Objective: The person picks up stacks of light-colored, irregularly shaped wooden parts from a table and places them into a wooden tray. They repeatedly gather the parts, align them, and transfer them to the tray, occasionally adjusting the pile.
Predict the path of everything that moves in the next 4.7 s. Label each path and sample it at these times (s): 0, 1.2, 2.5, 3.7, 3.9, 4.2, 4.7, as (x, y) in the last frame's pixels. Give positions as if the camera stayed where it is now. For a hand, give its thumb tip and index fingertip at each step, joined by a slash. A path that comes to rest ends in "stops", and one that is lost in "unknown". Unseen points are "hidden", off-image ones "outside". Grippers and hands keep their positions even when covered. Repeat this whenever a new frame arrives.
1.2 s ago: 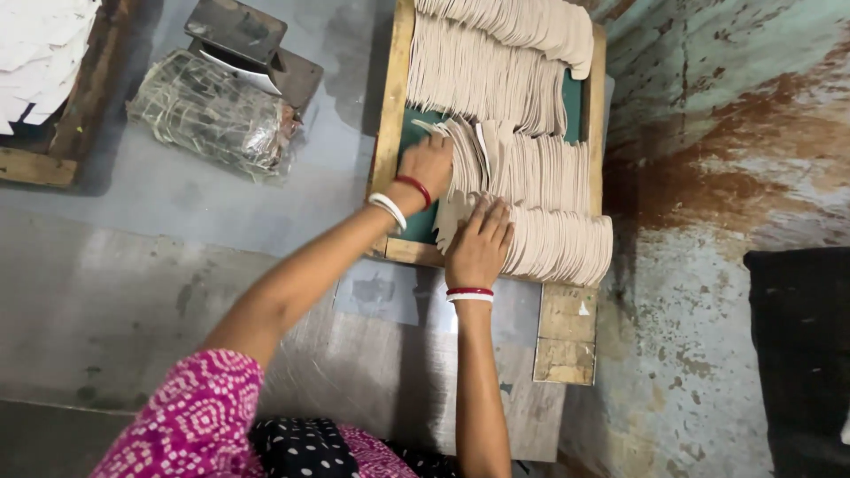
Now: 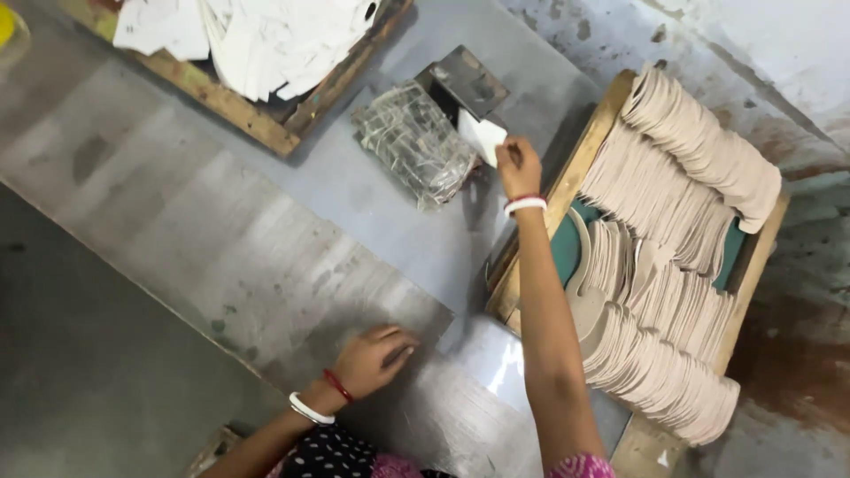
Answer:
small white paper slip: (482, 135) (606, 272) (602, 275) (562, 271) (569, 247) (576, 231) (603, 215)
left hand: (406, 354)/(413, 345) (600, 269)/(611, 252) (600, 275)/(591, 265) (551, 269)/(551, 251) (552, 250)/(555, 232) (559, 232)/(564, 216) (596, 218)/(598, 209)
right hand: (498, 148)/(500, 149) (640, 287)/(649, 261) (664, 241)/(670, 222) (634, 237)/(624, 196) (633, 230)/(620, 197) (635, 217)/(620, 197) (638, 218)/(622, 202)

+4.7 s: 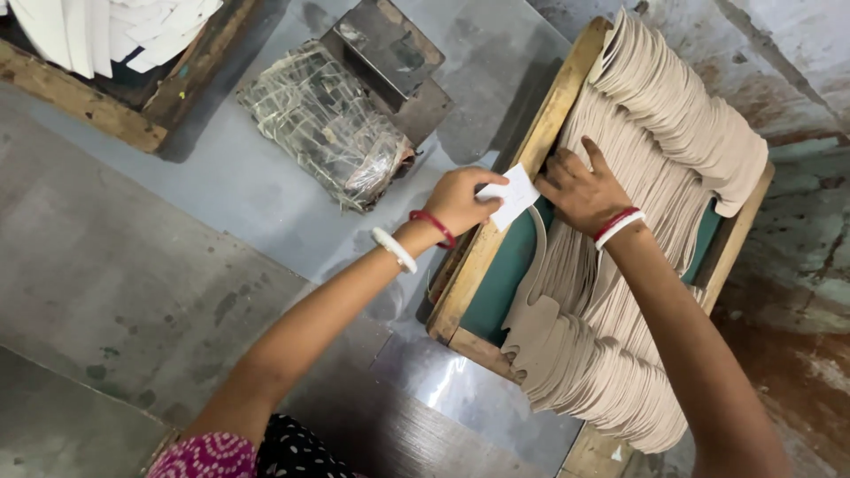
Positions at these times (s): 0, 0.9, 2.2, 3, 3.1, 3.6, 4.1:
small white paper slip: (511, 197) hidden (538, 191) (535, 198) stops
wooden tray of stacked beige parts: (607, 239) (607, 239) (607, 239) (607, 239) (607, 239) (599, 236) (590, 231)
left hand: (501, 202)/(506, 189) (539, 152)/(546, 143) (537, 162)/(542, 151) (494, 219)/(494, 200) (473, 248)/(469, 228) (482, 264)/(468, 226) (455, 276)/(437, 232)
right hand: (556, 196)/(537, 177) (555, 206)/(545, 174) (555, 198)/(550, 170) (614, 203)/(616, 182) (716, 249)/(725, 234) (700, 360)/(696, 355) (716, 356)/(678, 336)

